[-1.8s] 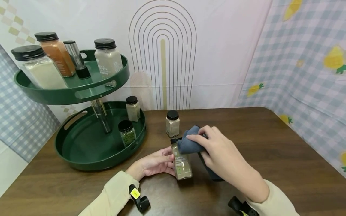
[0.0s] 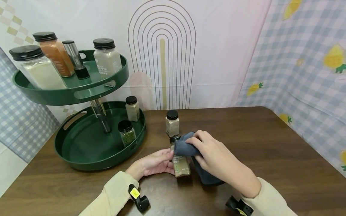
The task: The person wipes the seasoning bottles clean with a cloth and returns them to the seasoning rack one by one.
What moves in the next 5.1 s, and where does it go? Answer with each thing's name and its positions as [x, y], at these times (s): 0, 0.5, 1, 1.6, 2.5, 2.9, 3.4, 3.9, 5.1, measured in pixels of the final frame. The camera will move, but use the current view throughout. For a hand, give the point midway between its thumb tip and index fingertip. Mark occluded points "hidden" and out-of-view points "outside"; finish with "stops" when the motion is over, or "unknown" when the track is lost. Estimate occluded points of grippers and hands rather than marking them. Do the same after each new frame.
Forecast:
small glass jar of tan seasoning with black lid: [180, 160] [178, 152] [177, 151] [181, 158] [180, 152] [181, 156] [179, 160] [179, 150] [178, 157]
dark blue-gray cloth: [195, 156] [192, 168] [197, 163] [196, 153] [193, 176] [199, 150] [194, 154] [189, 166] [198, 152]
left hand: [181, 152] [182, 153] [179, 147] [181, 150] [179, 146] [179, 147] [181, 149] [180, 149] [178, 145]
right hand: [193, 148] [195, 166] [198, 159] [194, 145] [195, 171] [198, 144] [192, 150] [190, 166] [196, 144]

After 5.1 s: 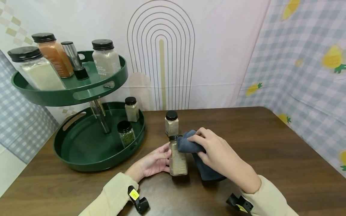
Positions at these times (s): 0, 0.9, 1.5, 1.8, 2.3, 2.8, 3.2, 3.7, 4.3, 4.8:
small glass jar of tan seasoning with black lid: [177, 157] [170, 146] [177, 155] [170, 144] [169, 140] [168, 142] [168, 142] [170, 142] stops
dark blue-gray cloth: [197, 152] [193, 163] [189, 145] [188, 147] [194, 148] [188, 149] [186, 149] [194, 146] [183, 148] [194, 143]
left hand: [177, 146] [173, 139] [175, 148] [173, 141] [169, 136] [171, 138] stops
right hand: [195, 145] [193, 160] [188, 140] [189, 144] [194, 142] [186, 142] [189, 148] [200, 145] [187, 149] [199, 142]

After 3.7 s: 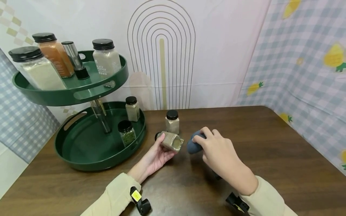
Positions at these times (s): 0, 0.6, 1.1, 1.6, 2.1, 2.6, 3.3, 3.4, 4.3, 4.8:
dark blue-gray cloth: [195, 145] [183, 147] [194, 142] [188, 147] [186, 152] [193, 151] [193, 148] [193, 149] [186, 146] [187, 146]
right hand: [201, 144] [188, 148] [199, 142] [189, 141] [189, 150] [196, 146] [193, 144] [194, 144] [190, 143] [192, 145]

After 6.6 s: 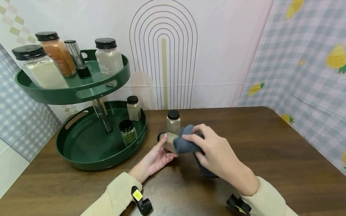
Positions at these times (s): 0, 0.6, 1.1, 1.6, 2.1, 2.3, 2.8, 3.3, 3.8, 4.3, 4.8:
dark blue-gray cloth: [189, 144] [193, 144] [200, 139] [195, 146] [196, 143] [195, 140] [186, 148] [192, 142] [188, 145] [195, 143] [190, 145]
right hand: [191, 142] [196, 140] [201, 135] [195, 140] [198, 141] [194, 138] [190, 148] [196, 143] [193, 144] [200, 143] [193, 142]

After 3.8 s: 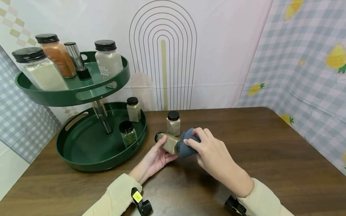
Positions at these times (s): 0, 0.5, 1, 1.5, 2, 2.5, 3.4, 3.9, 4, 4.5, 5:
small glass jar of tan seasoning with black lid: [170, 143] [171, 143] [171, 140] [171, 139] [170, 141] [170, 139] [171, 141] [174, 142] [174, 142] [176, 145] [171, 136]
dark blue-gray cloth: [188, 146] [195, 144] [190, 146] [194, 143] [191, 145] [195, 147] [191, 147] [200, 145] [200, 141] [198, 146] [199, 145]
left hand: [171, 137] [170, 136] [170, 135] [169, 136] [169, 138] [167, 137] [170, 138] [169, 139] [170, 139] [172, 145] [171, 136]
right hand: [193, 145] [200, 143] [193, 143] [199, 142] [194, 140] [195, 144] [192, 143] [205, 141] [204, 138] [198, 136] [198, 137]

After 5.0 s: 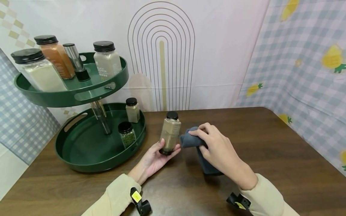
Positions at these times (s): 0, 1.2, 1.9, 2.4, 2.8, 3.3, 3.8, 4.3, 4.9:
small glass jar of tan seasoning with black lid: [170, 136] [178, 152] [177, 149] [178, 145] [179, 147] [179, 148] [178, 147] [179, 141] [169, 132]
dark blue-gray cloth: [198, 145] [196, 144] [199, 148] [203, 143] [203, 137] [199, 143] [200, 143] [206, 141] [197, 157]
left hand: [170, 136] [185, 154] [183, 151] [180, 147] [180, 149] [179, 148] [178, 147] [178, 141] [168, 130]
right hand: [197, 137] [198, 141] [199, 139] [207, 139] [204, 128] [200, 137] [204, 138] [211, 139] [195, 159]

